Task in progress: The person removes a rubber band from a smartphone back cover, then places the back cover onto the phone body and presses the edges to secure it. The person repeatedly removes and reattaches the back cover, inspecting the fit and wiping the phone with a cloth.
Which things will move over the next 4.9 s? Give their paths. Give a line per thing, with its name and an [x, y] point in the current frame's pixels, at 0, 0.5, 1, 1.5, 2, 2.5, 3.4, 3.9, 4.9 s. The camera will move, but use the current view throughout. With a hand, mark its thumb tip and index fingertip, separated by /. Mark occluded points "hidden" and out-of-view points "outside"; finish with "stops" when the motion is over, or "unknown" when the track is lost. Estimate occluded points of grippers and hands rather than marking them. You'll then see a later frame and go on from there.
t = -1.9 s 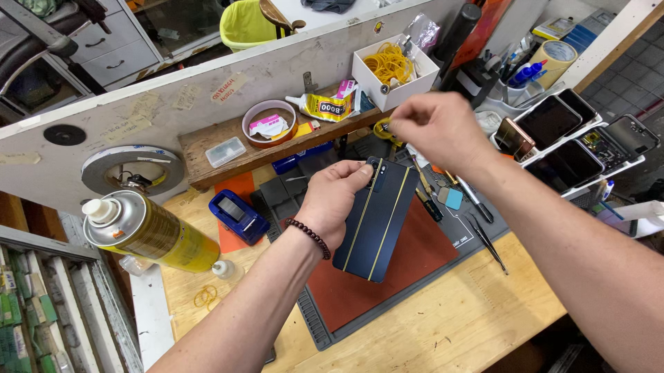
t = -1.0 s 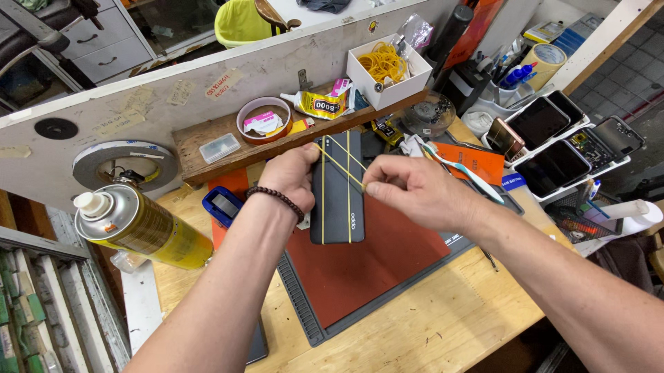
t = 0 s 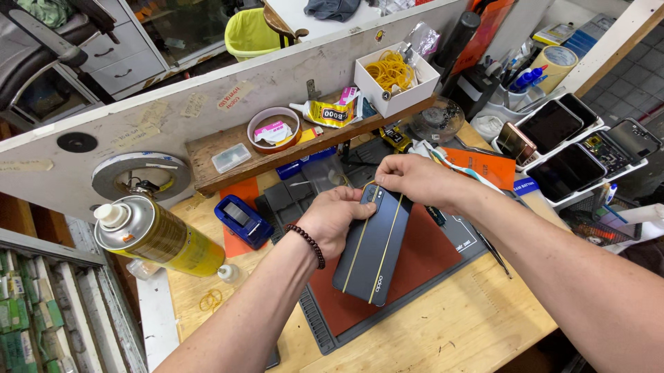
black smartphone body: [373, 245] [358, 222] [361, 208] [359, 218] [386, 224] [407, 221] [414, 215] [401, 199] [403, 181]
dark phone back cover: [373, 245] [358, 222] [361, 208] [359, 218] [386, 224] [407, 221] [417, 215] [401, 199] [403, 181]
yellow rubber band: [368, 184] [360, 180] [373, 210] [357, 208] [379, 226] [397, 227] [413, 213] [396, 207] [396, 190]
yellow rubber band: [359, 241] [345, 221] [347, 215] [345, 225] [378, 224] [400, 224] [414, 218] [391, 203] [395, 185]
yellow rubber band: [386, 249] [369, 227] [371, 207] [367, 214] [399, 230] [425, 229] [431, 223] [415, 196] [418, 181]
left hand: [375, 205]/[371, 196] [356, 182]/[358, 179] [344, 178]/[349, 176] [335, 194]/[340, 192] [376, 175]/[385, 174] [369, 166]/[377, 173] [373, 163]/[386, 171] [353, 164]/[359, 164] [384, 185]/[388, 186]
right hand: [377, 180]/[378, 187] [375, 179]/[379, 188] [400, 270]/[390, 257] [426, 225]/[409, 212] [401, 185]/[399, 172] [399, 172]/[392, 155] [405, 166]/[389, 154] [406, 168]/[389, 161] [416, 155]/[401, 143]

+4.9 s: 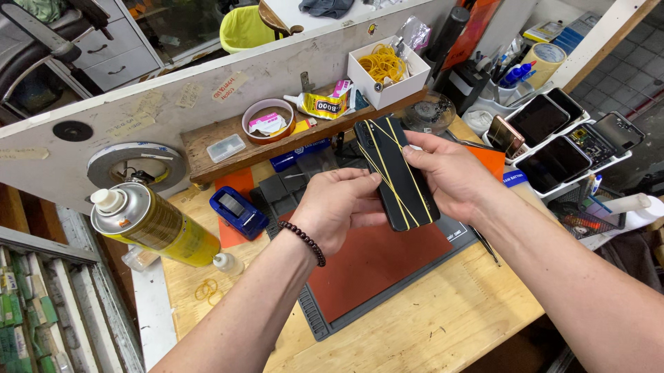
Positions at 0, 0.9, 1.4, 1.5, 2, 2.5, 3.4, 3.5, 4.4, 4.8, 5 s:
black smartphone body: [395, 173] [398, 161] [405, 166] [407, 167] [400, 169] [390, 171] [377, 169] [377, 170] [385, 168] stops
dark phone back cover: [395, 173] [398, 161] [403, 167] [405, 168] [401, 169] [390, 171] [377, 169] [377, 170] [386, 168] stops
yellow rubber band: [388, 181] [382, 132] hidden hidden hidden [380, 183] [370, 186] [370, 187] [384, 164] [382, 152] [377, 144]
yellow rubber band: [387, 176] hidden hidden hidden hidden [379, 175] [361, 177] [362, 177] [381, 171] [389, 179] [389, 179]
yellow rubber band: [410, 172] hidden hidden hidden hidden [405, 168] [386, 166] [386, 167] [399, 172] [400, 190] [400, 190]
left hand: [376, 176]/[380, 177] [394, 162]/[395, 166] [391, 166]/[397, 163] [393, 168]/[398, 163] [395, 172]/[397, 170] [368, 174]/[376, 179] [351, 176]/[362, 175] [351, 176]/[362, 175] [362, 172]/[377, 168] [372, 175]/[384, 173] [372, 171]/[386, 170]
right hand: [407, 147]/[394, 136] [403, 152]/[388, 151] [403, 155]/[384, 152] [404, 153]/[382, 154] [404, 151]/[390, 150] [395, 147]/[388, 136] [406, 147]/[383, 139] [404, 150]/[381, 139] [403, 160]/[385, 148] [386, 163]/[372, 160] [390, 165]/[371, 162]

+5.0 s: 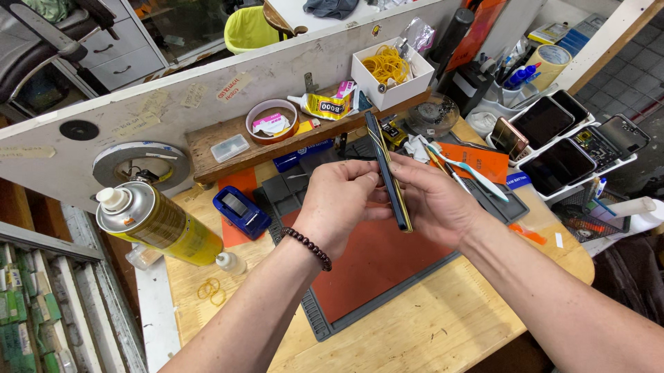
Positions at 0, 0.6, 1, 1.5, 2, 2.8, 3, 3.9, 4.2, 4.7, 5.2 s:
black smartphone body: [388, 171] [386, 164] [382, 162] [379, 161] [372, 169] [371, 186] [373, 189] [355, 202] [358, 203] [349, 200] [347, 203]
dark phone back cover: [391, 171] [389, 164] [386, 162] [382, 161] [372, 169] [372, 186] [374, 189] [357, 202] [360, 203] [351, 200] [349, 203]
yellow rubber band: [381, 145] [380, 142] [378, 141] [377, 154] [369, 169] hidden hidden [362, 207] [359, 211] [355, 207] [356, 224]
yellow rubber band: [392, 180] [391, 180] [387, 173] [379, 166] [360, 173] hidden hidden [357, 221] [354, 214] [356, 214] [357, 231]
yellow rubber band: [403, 191] [401, 191] [399, 188] [393, 169] [385, 166] hidden hidden [368, 220] [366, 187] hidden hidden
left hand: [376, 172]/[389, 170] [374, 173]/[391, 169] [374, 168]/[384, 162] [367, 165]/[376, 159] [361, 170]/[360, 169] [371, 211]/[375, 189] [372, 214]/[375, 196] [363, 199]/[367, 191] [344, 165]/[370, 189] [339, 159]/[346, 173] [334, 168]/[349, 187]
right hand: [393, 166]/[374, 163] [389, 162]/[370, 152] [386, 161]/[367, 145] [382, 169]/[365, 145] [379, 175]/[377, 135] [380, 185]/[376, 191] [380, 189]/[380, 197] [366, 188]/[369, 200] [358, 219]/[365, 232] [363, 221]/[363, 227] [360, 225]/[370, 236]

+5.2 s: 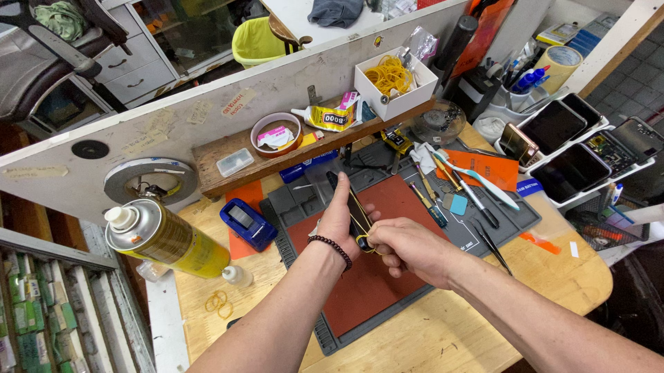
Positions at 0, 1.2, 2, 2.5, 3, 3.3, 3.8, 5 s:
black smartphone body: [354, 211] [361, 214] [370, 242] [353, 230] [364, 225] [366, 227] [357, 218] [369, 216]
dark phone back cover: [356, 211] [362, 214] [370, 242] [353, 230] [364, 225] [366, 227] [357, 218] [371, 216]
yellow rubber band: [363, 234] [373, 216] [389, 205] [396, 200] [392, 198] [390, 197] stops
yellow rubber band: [364, 241] [378, 226] [390, 208] [396, 200] [394, 197] stops
yellow rubber band: hidden hidden [380, 248] [366, 232] [374, 230] [378, 234] [391, 193] hidden
left hand: [340, 177]/[356, 195] [350, 175]/[366, 193] [376, 204]/[387, 217] [328, 191]/[373, 202] [374, 234]/[379, 204] [379, 231]/[380, 210] [336, 186]/[367, 198] [371, 218]/[360, 192]
right hand: [367, 235]/[377, 247] [383, 207]/[392, 234] [376, 180]/[379, 200] [392, 183]/[405, 180] [378, 200]/[384, 203] [382, 198]/[392, 198] [390, 196]/[392, 186] [373, 203]/[370, 191]

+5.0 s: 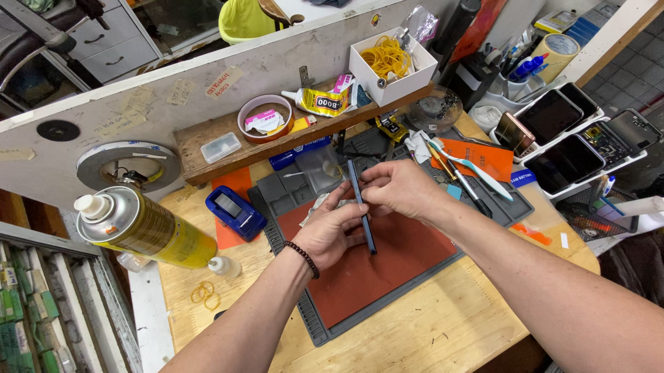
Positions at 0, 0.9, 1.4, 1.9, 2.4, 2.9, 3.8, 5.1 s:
black smartphone body: [361, 206] [352, 218] [352, 224] [357, 226] [360, 239] [358, 271] stops
dark phone back cover: [363, 206] [378, 212] [387, 213] [394, 214] [436, 159] [413, 202] [372, 222] [374, 219]
left hand: [363, 208]/[352, 181] [333, 204]/[352, 196] [313, 184]/[356, 195] [322, 188]/[362, 205] [340, 197]/[351, 220] [331, 221]/[335, 212] [371, 202]/[374, 189] [382, 204]/[382, 190]
right hand: [366, 193]/[362, 180] [389, 191]/[377, 174] [405, 192]/[402, 174] [415, 200]/[413, 180] [463, 155]/[452, 142] [438, 189]/[436, 175] [399, 186]/[394, 165] [400, 188]/[396, 161]

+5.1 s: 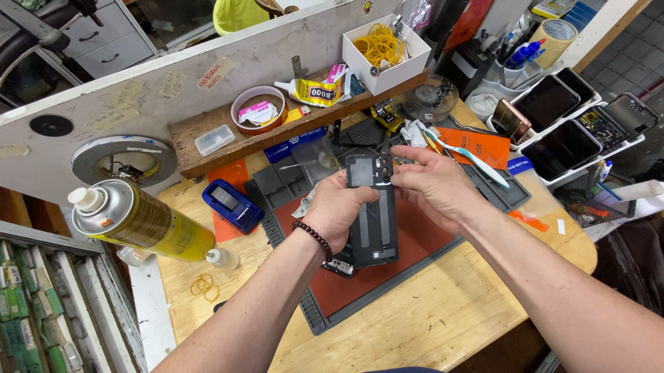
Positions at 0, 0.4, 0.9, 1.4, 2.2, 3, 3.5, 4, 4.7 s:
dark phone back cover: [371, 209] [371, 207] [373, 170] [364, 174] [367, 203] [369, 211] [371, 212] [345, 212] [357, 214]
left hand: [378, 194]/[379, 180] [379, 193]/[382, 181] [369, 182]/[372, 167] [369, 189]/[386, 168] [367, 183]/[367, 173] [372, 192]/[374, 184] [373, 194]/[373, 183] [351, 197]/[351, 178] [362, 194]/[359, 174]
right hand: [397, 178]/[392, 151] [397, 177]/[393, 154] [400, 176]/[398, 150] [415, 171]/[405, 163] [383, 172]/[386, 133] [384, 180]/[378, 138] [385, 175]/[384, 135] [383, 156]/[377, 147] [385, 142]/[381, 146]

